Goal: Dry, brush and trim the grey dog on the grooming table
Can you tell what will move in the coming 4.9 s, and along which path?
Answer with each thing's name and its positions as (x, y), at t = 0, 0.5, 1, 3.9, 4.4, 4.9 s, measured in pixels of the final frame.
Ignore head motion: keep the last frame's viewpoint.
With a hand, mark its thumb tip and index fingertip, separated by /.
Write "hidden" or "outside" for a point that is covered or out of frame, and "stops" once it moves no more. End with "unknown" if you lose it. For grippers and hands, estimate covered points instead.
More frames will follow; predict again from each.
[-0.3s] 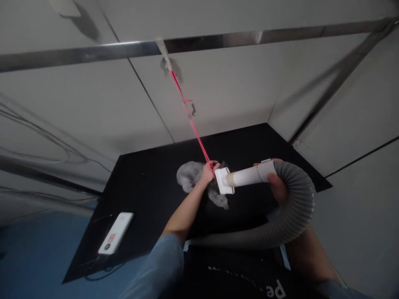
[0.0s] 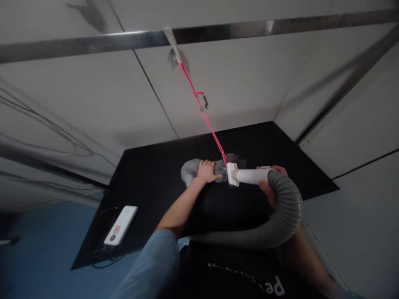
small grey dog: (206, 172) (209, 173) (214, 162) (189, 175) stops
white blower nozzle with grey hose: (251, 176) (238, 163) (220, 181) hidden hidden hidden
left hand: (221, 175)/(216, 164) (214, 168)/(209, 163) (189, 171)/(195, 174) unknown
right hand: (258, 182)/(268, 171) (240, 167)/(247, 156) (231, 185)/(233, 172) unknown

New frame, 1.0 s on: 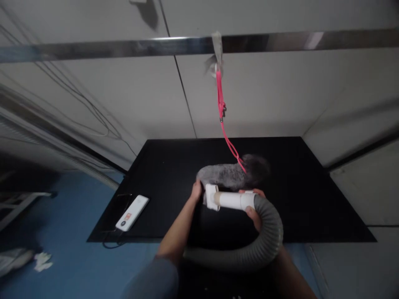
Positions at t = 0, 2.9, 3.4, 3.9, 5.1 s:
small grey dog: (229, 174) (204, 188) (204, 188) (204, 188) hidden

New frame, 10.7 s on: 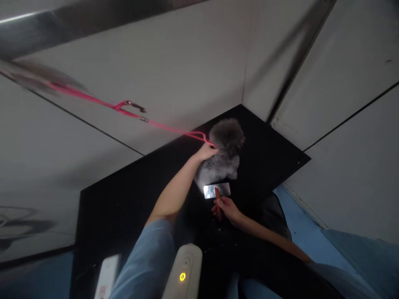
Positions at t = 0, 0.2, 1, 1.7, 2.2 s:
small grey dog: (219, 159) (222, 162) (221, 173) (213, 175) (214, 175)
slicker brush with wooden handle: (217, 195) (218, 182) (217, 220) (226, 187) (203, 210)
left hand: (220, 144)/(218, 148) (216, 154)/(217, 163) (202, 183)/(204, 188) (184, 188)/(201, 184) (186, 191)/(201, 191)
right hand: (216, 187)/(215, 194) (214, 185)/(214, 190) (216, 214)/(216, 221) (223, 196)/(224, 194) (210, 200)/(211, 195)

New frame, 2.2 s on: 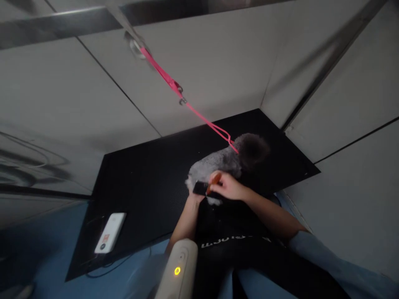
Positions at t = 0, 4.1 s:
slicker brush with wooden handle: (208, 186) (222, 179)
left hand: (194, 172)/(207, 176) (198, 184)/(202, 186)
right hand: (216, 179)/(217, 176) (234, 172)/(234, 171)

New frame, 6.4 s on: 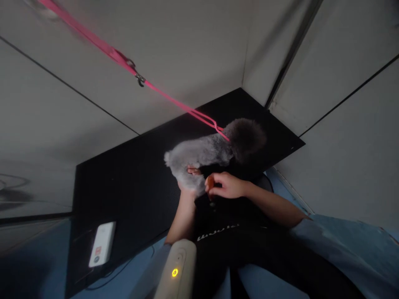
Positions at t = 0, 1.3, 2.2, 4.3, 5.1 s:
slicker brush with wooden handle: (210, 186) (205, 174) (198, 184) (214, 216) (204, 202)
right hand: (212, 182)/(212, 179) (205, 179)/(207, 174) (207, 173)/(211, 168) (215, 221)/(210, 222) (204, 205)/(199, 207)

